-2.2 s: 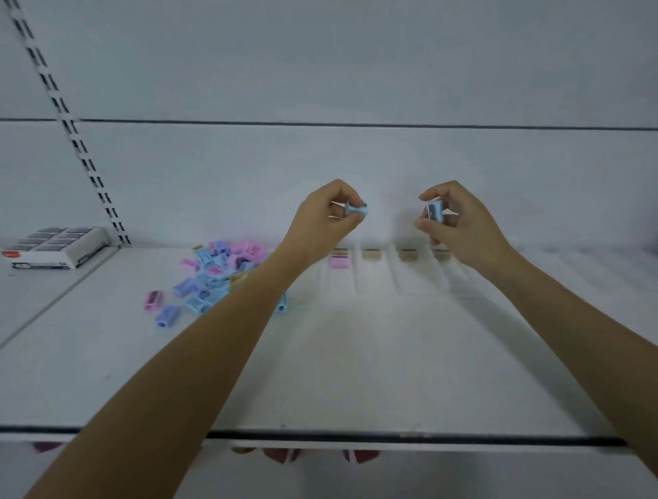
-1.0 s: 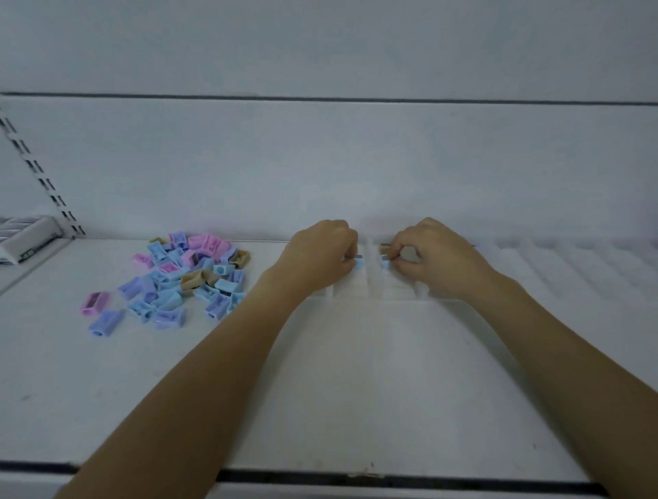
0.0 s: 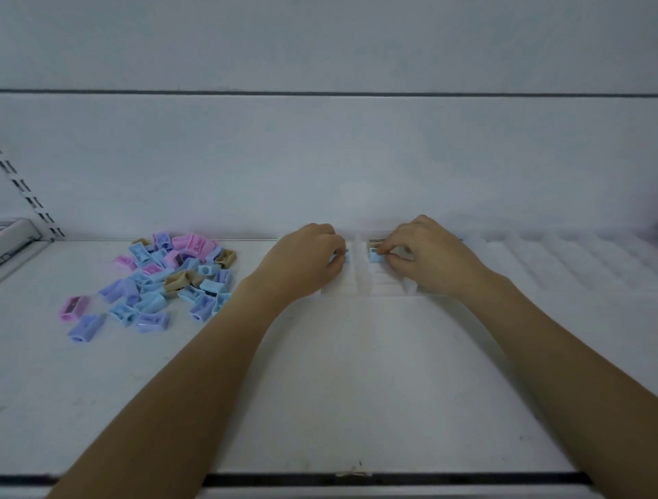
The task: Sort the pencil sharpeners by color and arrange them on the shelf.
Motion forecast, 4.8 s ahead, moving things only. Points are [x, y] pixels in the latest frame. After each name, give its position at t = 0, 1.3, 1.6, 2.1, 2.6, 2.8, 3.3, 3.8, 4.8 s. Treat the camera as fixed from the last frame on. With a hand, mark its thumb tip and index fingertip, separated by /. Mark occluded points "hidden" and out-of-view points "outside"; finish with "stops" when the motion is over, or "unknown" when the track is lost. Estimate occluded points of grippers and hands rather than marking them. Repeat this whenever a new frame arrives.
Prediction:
pink pencil sharpener: [124, 261] [124, 261] [121, 260] [88, 232] [83, 229] [140, 228] [360, 212] [416, 210] [423, 254]
light blue pencil sharpener: hidden hidden [127, 250] [119, 222] [190, 225] [252, 220] [451, 207] [483, 203] [479, 226]
left hand: [342, 246]/[339, 249] [73, 251]/[101, 246] [122, 266]/[130, 243] [91, 234]/[100, 213] [103, 237]/[73, 228] [154, 238]/[143, 213] [367, 217]/[369, 199] [435, 213]/[430, 209] [428, 244]/[418, 240]
right hand: [386, 248]/[374, 245] [144, 262]/[144, 250] [120, 251]/[134, 231] [120, 231]/[105, 197] [197, 233]/[173, 201] [257, 228]/[235, 195] [436, 223]/[435, 195] [468, 215]/[470, 190] [470, 231]/[486, 222]

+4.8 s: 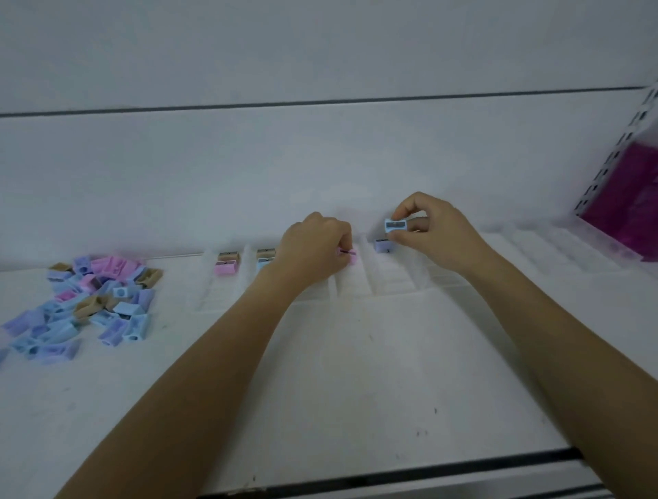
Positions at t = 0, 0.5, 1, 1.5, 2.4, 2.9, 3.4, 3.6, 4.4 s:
pink pencil sharpener: [351, 256] [351, 258] [351, 258] [352, 259] hidden hidden hidden hidden [333, 260]
light blue pencil sharpener: [396, 225] [381, 250] [382, 252] [387, 256] hidden hidden hidden hidden [388, 253]
left hand: [355, 246]/[346, 243] [346, 243]/[345, 245] [345, 242]/[344, 244] [347, 239]/[347, 248] [251, 242]/[269, 243] [247, 248]/[267, 247] [246, 243]/[263, 241] [234, 227]/[250, 218] outside
right hand: [390, 231]/[400, 222] [387, 246]/[385, 246] [389, 248]/[386, 246] [392, 241]/[376, 244] [324, 246]/[306, 254] [327, 250]/[310, 256] [332, 245]/[312, 250] [319, 245]/[302, 244] [22, 308]/[23, 301]

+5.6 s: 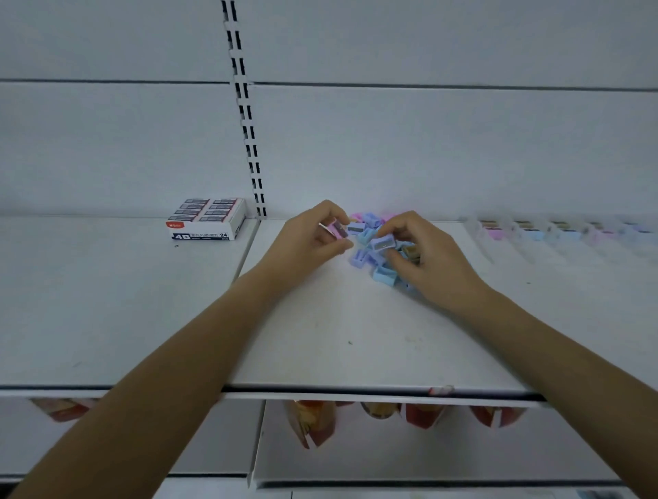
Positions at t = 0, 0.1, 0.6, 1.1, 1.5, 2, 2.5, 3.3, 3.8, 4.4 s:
pink pencil sharpener: [337, 230] [339, 229] [359, 201] [541, 189] [523, 197] [504, 205] [508, 238] [505, 243] stops
purple pencil sharpener: [382, 243] [388, 238] [427, 219] [589, 214] [617, 199] [551, 219] [542, 242] stops
left hand: [351, 244]/[347, 226] [357, 241]/[342, 226] [389, 208]/[358, 198] [565, 198]/[548, 189] [552, 190]/[537, 185] [510, 210]/[510, 204] [515, 230]/[504, 230] [510, 228]/[500, 230] [510, 222]/[496, 217] [510, 222]/[495, 222]
right hand: [385, 248]/[380, 238] [388, 241]/[378, 225] [421, 225]/[414, 209] [571, 223]/[573, 208] [603, 203]/[601, 189] [548, 223]/[545, 216] [539, 238]/[542, 235] [547, 234]/[536, 239] [550, 229]/[532, 230] [557, 229]/[534, 236]

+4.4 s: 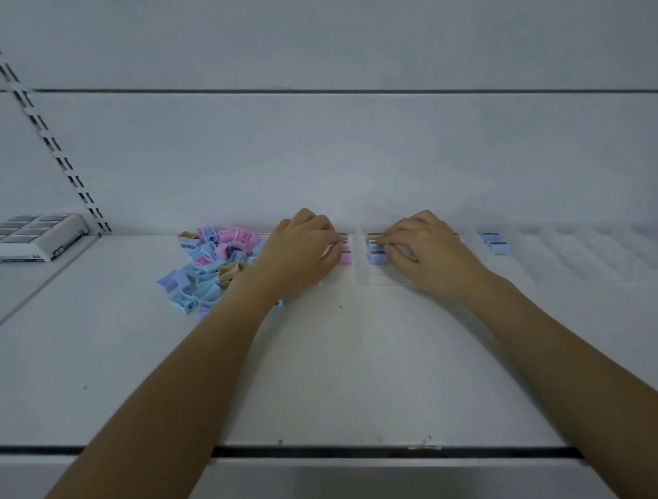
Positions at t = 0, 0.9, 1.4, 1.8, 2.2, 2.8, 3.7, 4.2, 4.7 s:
purple pencil sharpener: hidden hidden hidden hidden hidden [188, 248] [154, 221] [146, 231] [174, 204]
pink pencil sharpener: hidden hidden hidden hidden hidden [218, 246] [198, 235] [197, 237] [237, 229]
left hand: [341, 237]/[341, 236] [337, 234]/[337, 235] [337, 239]/[339, 242] [270, 192]/[281, 187] [173, 243]/[187, 241] [178, 246]/[188, 242] [156, 227]/[169, 208] [162, 250]/[147, 224] [187, 218]/[194, 195]
right hand: [388, 244]/[380, 250] [386, 246]/[374, 251] [387, 247]/[375, 253] [344, 239]/[333, 230] [227, 263]/[223, 249] [214, 252]/[214, 242] [205, 245]/[199, 227] [202, 244]/[190, 230] [235, 237]/[231, 223]

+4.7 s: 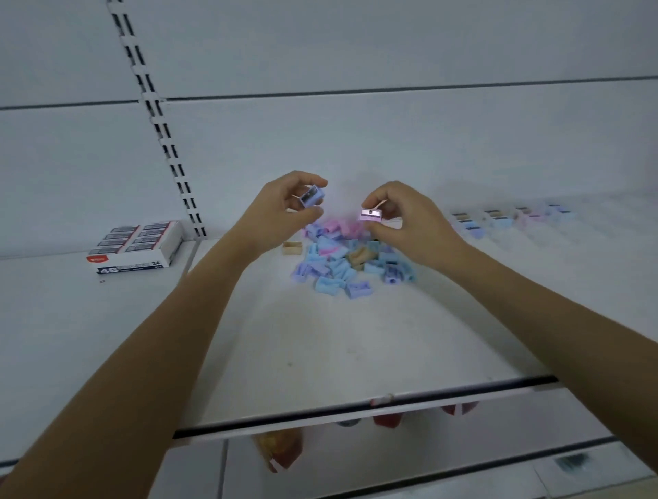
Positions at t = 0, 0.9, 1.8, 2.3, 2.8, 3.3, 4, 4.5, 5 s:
purple pencil sharpener: [311, 197] [512, 212] [513, 230] stops
pink pencil sharpener: [371, 214] [546, 202] [538, 228] stops
tan pencil sharpener: [357, 258] [357, 258] [357, 258] [357, 258] [357, 258] [357, 258] [357, 258] [357, 258] [351, 245]
left hand: [320, 209]/[330, 187] [519, 213]/[520, 207] [514, 213]/[504, 218] [509, 210]/[495, 214] [511, 214]/[505, 218] [512, 216]/[506, 219] [499, 179]/[495, 171] [383, 187]/[391, 184] [289, 243]/[302, 230]
right hand: [366, 222]/[363, 209] [545, 207]/[536, 197] [550, 217]/[533, 220] [553, 210]/[527, 218] [560, 209]/[535, 221] [562, 207]/[537, 219] [579, 186]/[547, 173] [477, 205]/[447, 195] [349, 252]/[339, 242]

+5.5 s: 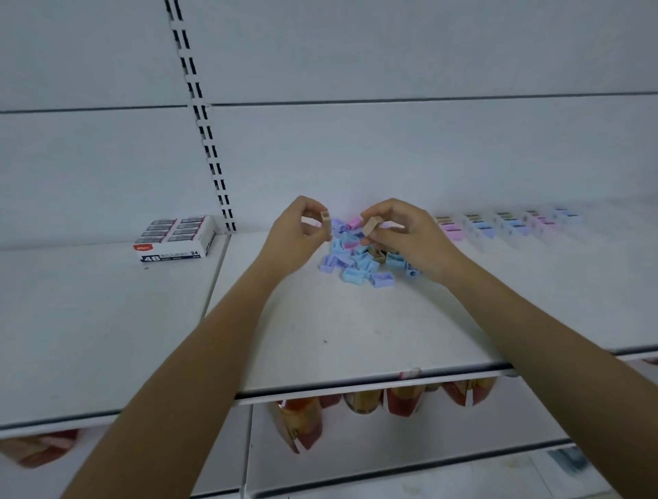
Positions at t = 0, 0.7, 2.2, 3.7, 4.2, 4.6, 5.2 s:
tan pencil sharpener: [326, 221] [375, 219] [569, 190] [523, 197] [509, 196] [501, 186] [496, 186]
tan pencil sharpener: [371, 225] [425, 231] [653, 181] [581, 226] stops
left hand: [326, 221]/[326, 214] [384, 231]/[376, 212] [579, 187]/[576, 182] [530, 193]/[527, 189] [515, 193]/[512, 187] [507, 183]/[502, 177] [504, 183]/[498, 177]
right hand: [369, 229]/[362, 218] [419, 242]/[426, 220] [633, 192]/[649, 185] [581, 221]/[580, 223] [582, 206]/[573, 206] [549, 210]/[526, 216] [549, 216]/[525, 220]

